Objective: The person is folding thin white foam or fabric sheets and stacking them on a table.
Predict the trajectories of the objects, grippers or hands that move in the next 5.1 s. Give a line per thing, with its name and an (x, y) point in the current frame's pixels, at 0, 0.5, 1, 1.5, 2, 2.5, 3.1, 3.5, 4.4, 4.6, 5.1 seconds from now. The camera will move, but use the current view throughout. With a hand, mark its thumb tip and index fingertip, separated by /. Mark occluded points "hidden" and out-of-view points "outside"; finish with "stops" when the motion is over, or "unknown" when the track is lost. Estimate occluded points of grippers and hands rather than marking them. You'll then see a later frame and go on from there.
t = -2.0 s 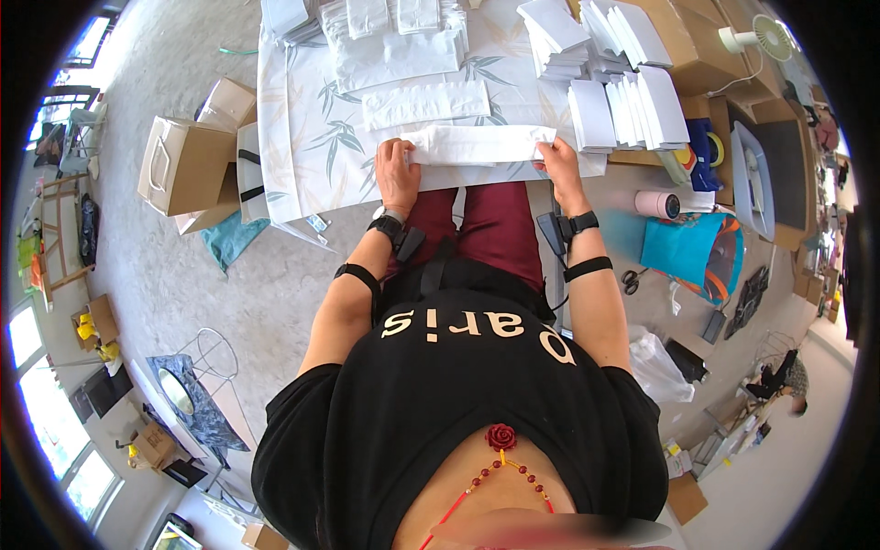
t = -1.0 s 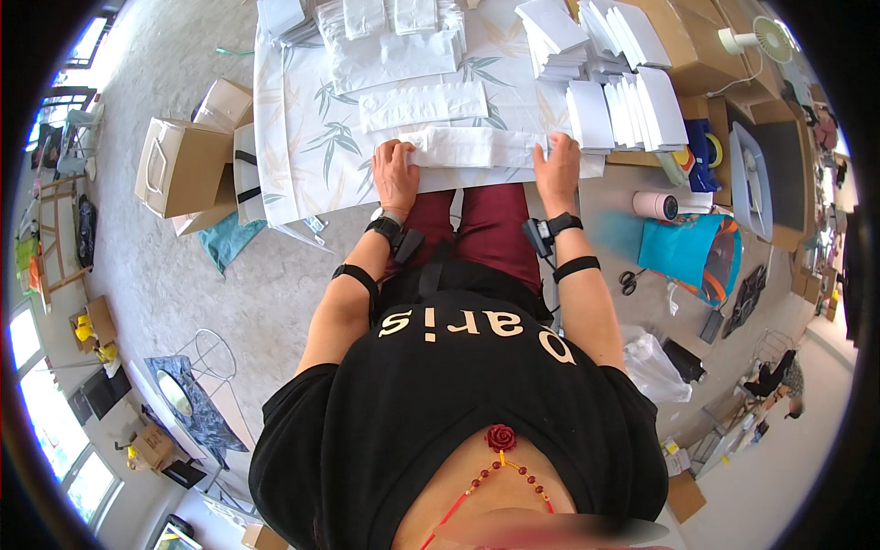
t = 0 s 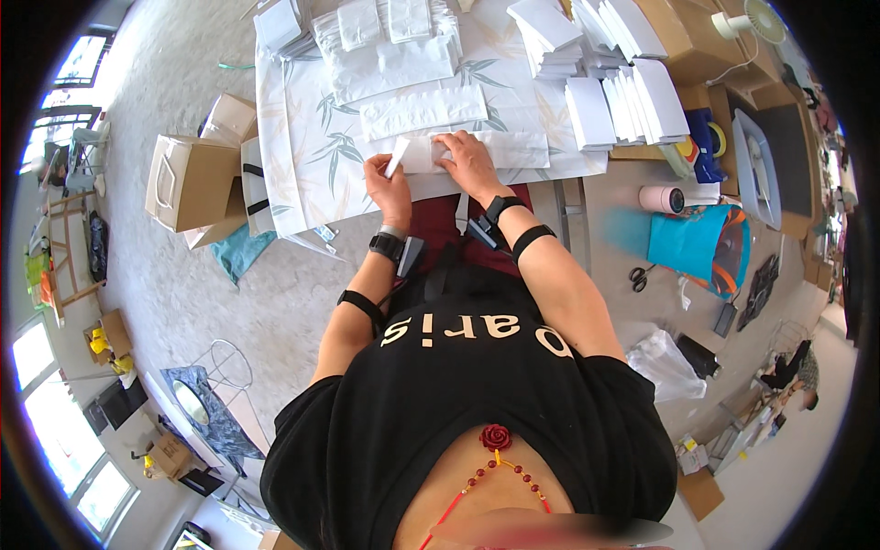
thin white foam strip: (474, 150) (469, 150) (475, 149) (484, 148) (482, 150) (488, 146) (498, 149) (496, 146) (512, 150) stops
thin white foam strip: (424, 110) (424, 110) (424, 110) (424, 110) (424, 110) (424, 110) (423, 113) (423, 112) (435, 116) (437, 122) (431, 145)
left hand: (397, 160)/(389, 158) (406, 145)/(403, 147) (422, 142)/(414, 143) (469, 150)/(454, 139) (451, 160)/(439, 134) (461, 181)/(461, 148) (462, 113)/(458, 110) (430, 98)/(431, 97) (432, 135)/(427, 133) (429, 137)/(424, 133) (392, 142)/(383, 134)
right hand: (440, 161)/(437, 141) (435, 168)/(434, 141) (437, 171)/(439, 137) (491, 154)/(500, 131) (489, 149)/(497, 124) (469, 161)/(467, 155) (471, 163)/(467, 155) (470, 161)/(465, 154) (447, 142)/(449, 137) (452, 145)/(453, 140) (469, 148)/(466, 149)

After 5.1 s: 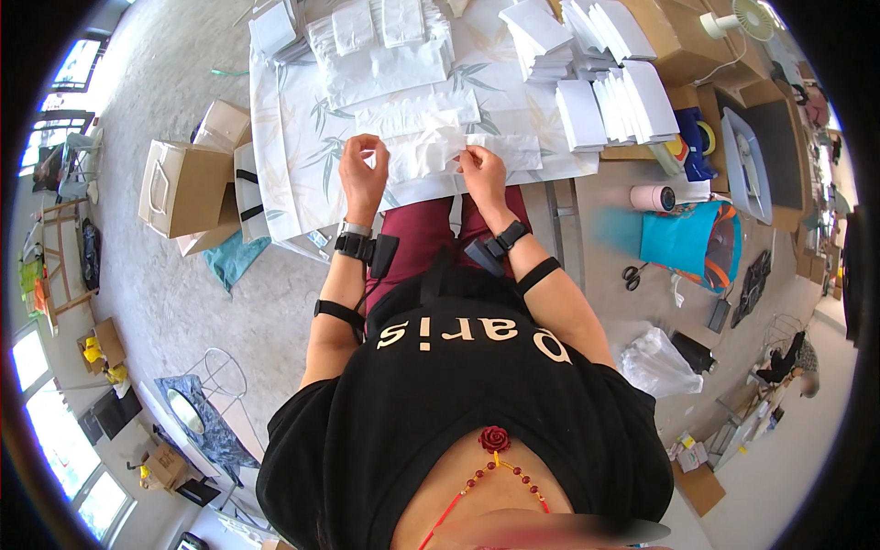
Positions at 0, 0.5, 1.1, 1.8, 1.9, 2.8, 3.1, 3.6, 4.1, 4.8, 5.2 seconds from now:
thin white foam strip: (424, 148) (425, 150) (426, 155) (420, 153) (419, 153) (422, 154) (422, 153) (414, 153) (403, 157) (393, 158) (396, 160)
left hand: (385, 146)/(376, 138) (385, 132)/(381, 122) (393, 170)/(367, 159) (377, 167)/(354, 158) (376, 167)/(354, 158) (378, 168)/(359, 157) (379, 166)/(359, 155) (378, 165)/(361, 155) (347, 159)/(324, 146) (478, 164)/(470, 132) (480, 163)/(475, 132)
right hand: (461, 151)/(458, 152) (462, 157)/(461, 156) (478, 164)/(471, 165) (475, 167)/(468, 171) (473, 167)/(468, 172) (481, 168)/(474, 177) (464, 166)/(471, 176) (454, 167)/(454, 154) (458, 167)/(456, 151) (521, 156)/(539, 150) (524, 158)/(532, 150)

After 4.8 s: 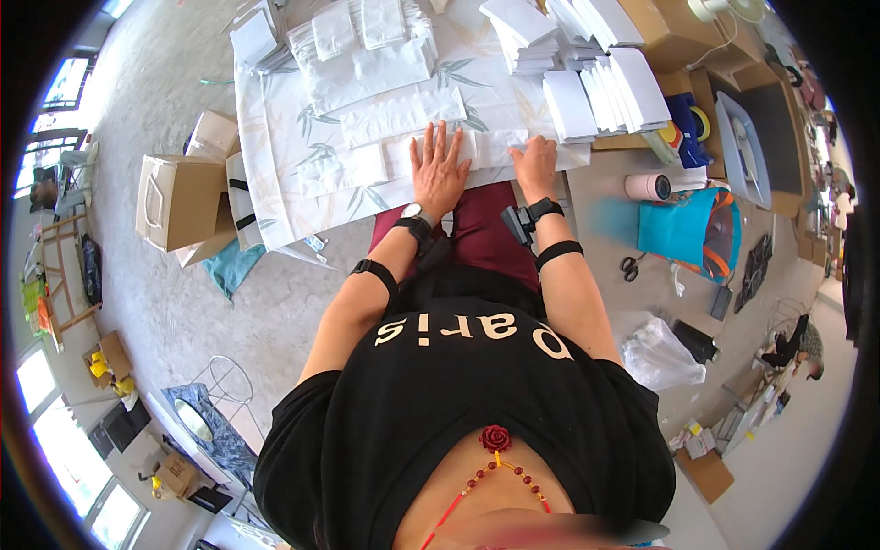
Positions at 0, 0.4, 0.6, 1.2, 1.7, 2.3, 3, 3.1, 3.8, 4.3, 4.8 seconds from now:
thin white foam strip: (488, 147) (490, 148) (490, 146) (488, 142) (460, 138) (446, 147) (447, 149) (448, 150) (439, 153) (403, 172) (403, 172)
thin white foam strip: (380, 161) (382, 163) (381, 163) (378, 163) (378, 163) (378, 163) (378, 163) (378, 163) (376, 162) (347, 155) (399, 142)
right hand: (512, 150)/(530, 143) (515, 152)/(523, 144) (522, 152)/(531, 140) (513, 147)/(526, 131) (462, 147)/(469, 116) (463, 155)/(469, 140) (470, 150)/(468, 137) (471, 151)/(469, 136) (469, 163)/(465, 136) (405, 157)/(426, 121) (445, 112)/(447, 113)

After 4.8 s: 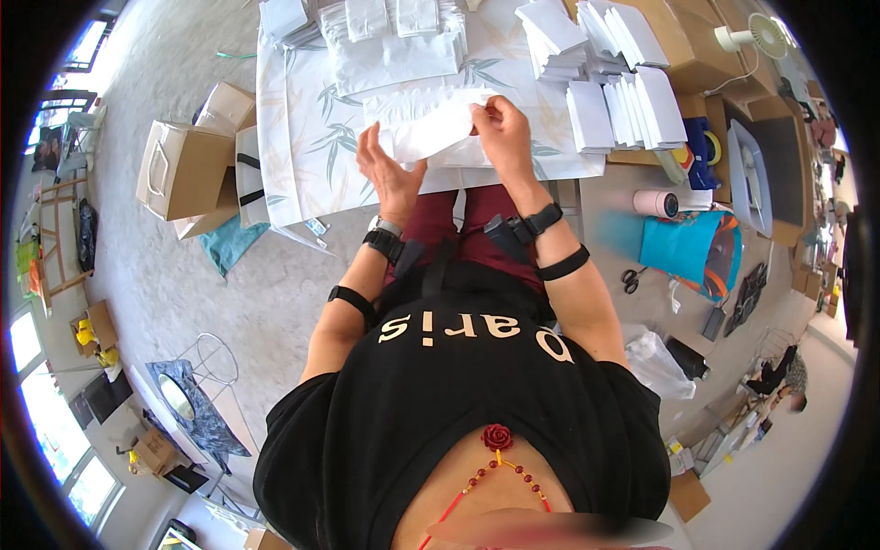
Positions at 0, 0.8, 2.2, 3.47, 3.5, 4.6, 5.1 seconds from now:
thin white foam strip: (430, 129) (472, 143) (472, 147) (466, 148) (466, 148) (481, 142) (489, 146)
left hand: (420, 158)/(377, 125) (410, 165)/(409, 152) (409, 166)/(408, 153) (392, 147)/(385, 149) (391, 146)/(386, 149) (474, 157)/(456, 138) (462, 149)/(447, 134)
right hand: (471, 107)/(473, 108) (530, 137)/(526, 141) (541, 156)/(547, 135) (437, 160)/(434, 139) (436, 160)/(434, 138) (502, 151)/(502, 124) (467, 157)/(462, 147)

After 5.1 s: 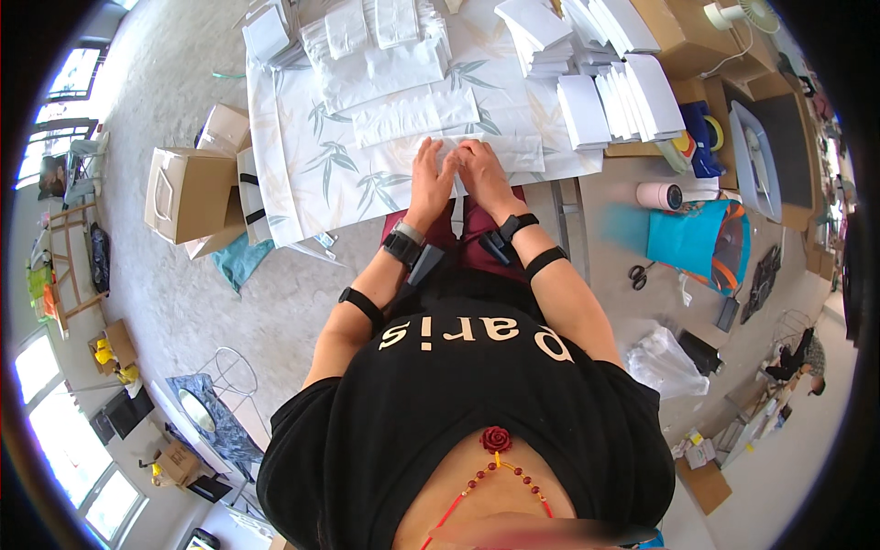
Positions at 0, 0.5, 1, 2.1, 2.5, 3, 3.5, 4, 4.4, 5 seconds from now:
thin white foam strip: (480, 153) (499, 153) stops
thin white foam strip: (415, 115) (412, 119) (418, 116) (402, 125) (425, 131) (433, 133) (430, 148) (401, 153) stops
left hand: (455, 156)/(440, 141) (453, 117)/(450, 115) (456, 119)/(452, 114) (395, 143)/(389, 142) (421, 146)/(415, 145) (427, 146)/(421, 145) (397, 141)/(392, 139) (342, 163)/(316, 165) (367, 172)/(336, 153) (365, 178)/(340, 161)
right hand: (462, 164)/(456, 154) (459, 167)/(455, 155) (461, 167)/(457, 156) (412, 157)/(418, 143) (439, 155)/(442, 150) (451, 156)/(453, 153) (464, 155)/(466, 151) (480, 165)/(471, 170) stops

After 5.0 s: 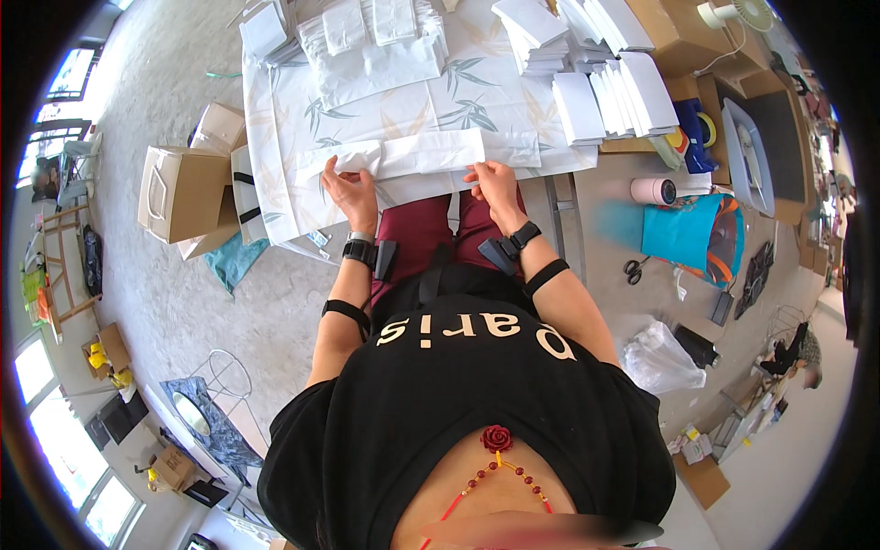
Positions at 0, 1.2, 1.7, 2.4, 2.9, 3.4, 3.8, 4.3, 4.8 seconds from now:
thin white foam strip: (505, 148) (500, 147) (501, 149) (479, 143) (444, 147) (452, 150) (448, 151) (444, 150) (425, 153)
thin white foam strip: (396, 154) (391, 157) (395, 155) (383, 156) (383, 156) (383, 156) (383, 156) (381, 156) (356, 155)
left hand: (361, 174)/(335, 157) (454, 156)/(455, 136) (479, 160)/(479, 137) (478, 154)/(474, 133) (426, 139)/(422, 141) (427, 143)/(422, 145) (421, 146)/(415, 146) (320, 170)/(299, 175) (362, 137)/(336, 129)
right hand: (475, 164)/(467, 169) (525, 152)/(541, 143) (523, 150)/(532, 151) (490, 137)/(501, 121) (449, 162)/(454, 141) (479, 145)/(480, 135) (479, 156)/(477, 138) (480, 160)/(477, 135) (418, 154)/(435, 129)

